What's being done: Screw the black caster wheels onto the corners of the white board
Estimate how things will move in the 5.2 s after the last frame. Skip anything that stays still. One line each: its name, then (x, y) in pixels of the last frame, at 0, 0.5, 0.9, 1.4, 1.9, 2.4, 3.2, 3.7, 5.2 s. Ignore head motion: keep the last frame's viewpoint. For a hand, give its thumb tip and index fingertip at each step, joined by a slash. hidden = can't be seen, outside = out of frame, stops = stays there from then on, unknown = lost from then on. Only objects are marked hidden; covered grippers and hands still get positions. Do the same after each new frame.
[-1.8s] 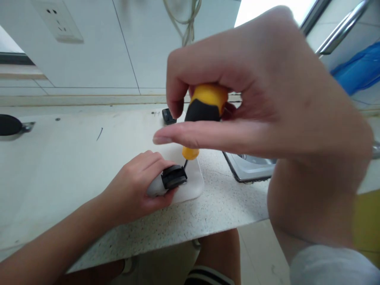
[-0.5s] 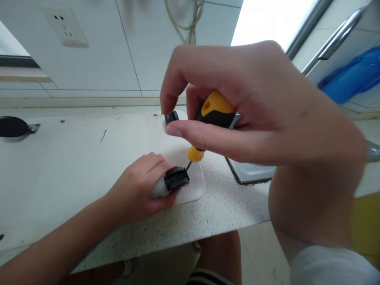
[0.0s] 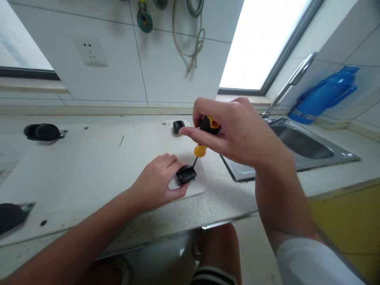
yellow and black screwdriver: (202, 145) (208, 152) (213, 158) (208, 151) (211, 152) (208, 148) (209, 147) (206, 151) (206, 149)
right hand: (181, 135)/(198, 131) (200, 154)/(226, 138) (211, 167)/(221, 157) (208, 159)/(222, 146) (209, 160)/(223, 150) (210, 161)/(214, 145) (210, 159)/(217, 146) (205, 168)/(214, 149) (206, 163)/(213, 148)

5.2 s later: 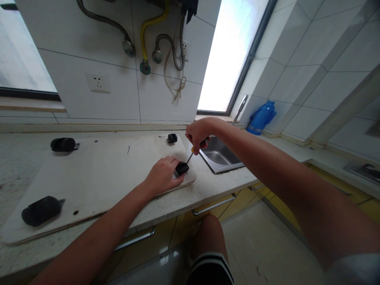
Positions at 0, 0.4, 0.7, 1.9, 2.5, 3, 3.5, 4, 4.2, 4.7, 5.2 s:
right hand: (195, 157)/(198, 148) (196, 157)/(197, 148) (195, 157)/(194, 149) (192, 160)/(194, 148) (195, 156)/(197, 148) (194, 158)/(194, 148) (193, 158)/(193, 148) (193, 158)/(193, 149) (193, 158)/(193, 148) (193, 158)/(193, 149) (182, 150)/(187, 140)

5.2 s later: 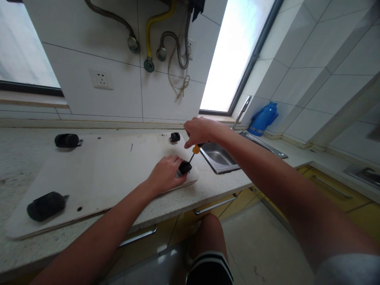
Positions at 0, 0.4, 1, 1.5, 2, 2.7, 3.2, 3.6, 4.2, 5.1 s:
yellow and black screwdriver: (197, 149) (196, 151) (197, 147) (198, 148) (198, 147) (197, 149) (196, 147) (198, 148) (202, 133) (189, 142)
right hand: (186, 149)/(191, 140) (188, 123)/(191, 126) (196, 132)/(189, 118) (202, 138)/(194, 123) (201, 138)/(198, 122) (200, 141)/(198, 125) (201, 138)/(200, 120) (200, 140)/(199, 127) (208, 118)/(213, 121) (194, 131)/(193, 135)

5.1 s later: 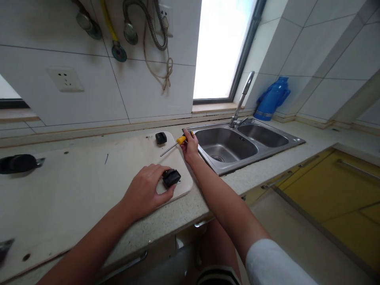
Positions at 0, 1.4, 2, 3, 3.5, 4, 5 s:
yellow and black screwdriver: (180, 141) hidden (184, 138) (178, 135) (180, 134) (181, 134) (193, 130)
small screw: hidden hidden (75, 137) (147, 142) (148, 144) (147, 144) (164, 131)

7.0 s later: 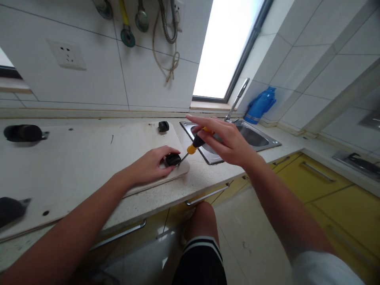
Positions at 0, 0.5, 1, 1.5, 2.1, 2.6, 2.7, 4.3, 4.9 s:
yellow and black screwdriver: (195, 145) (190, 145) (190, 148) (188, 147) (187, 146) (189, 147) (184, 148) (184, 127) (184, 129)
left hand: (174, 166)/(181, 155) (172, 167)/(181, 153) (173, 166)/(181, 153) (175, 164)/(181, 152) (172, 162)/(181, 151) (173, 162)/(180, 153) (172, 162)/(180, 153) outside outside
right hand: (197, 135)/(185, 124) (187, 145)/(191, 131) (188, 150)/(198, 135) (189, 150)/(192, 136) (187, 146)/(193, 132) (182, 151)/(193, 139) (176, 151)/(189, 141) (194, 117)/(192, 130) (193, 118)/(191, 131)

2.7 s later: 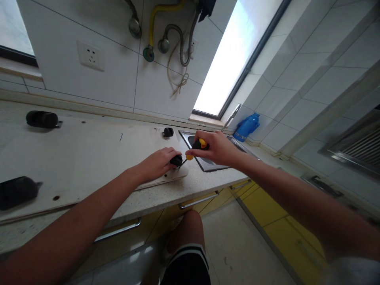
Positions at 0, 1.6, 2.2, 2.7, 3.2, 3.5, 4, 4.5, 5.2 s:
yellow and black screwdriver: (192, 152) (186, 136) (185, 137) (186, 138) (182, 138) (183, 137) (184, 136) (183, 137) (191, 124)
small screw: hidden hidden outside (139, 114) (166, 134) (166, 134) (164, 134) (165, 136) (163, 142)
left hand: (176, 165)/(183, 157) outside outside (138, 116)/(135, 114) (167, 136)/(164, 133) (166, 135)/(165, 133) (163, 135)/(164, 133) (164, 137)/(165, 137) (180, 170)/(179, 167)
right hand: (186, 154)/(196, 147) (197, 128)/(192, 139) (195, 129)/(191, 140) (194, 131)/(188, 134) (193, 130)/(188, 137) (195, 128)/(191, 139) (196, 128)/(192, 136) (195, 128)/(190, 136) (208, 105)/(202, 115)

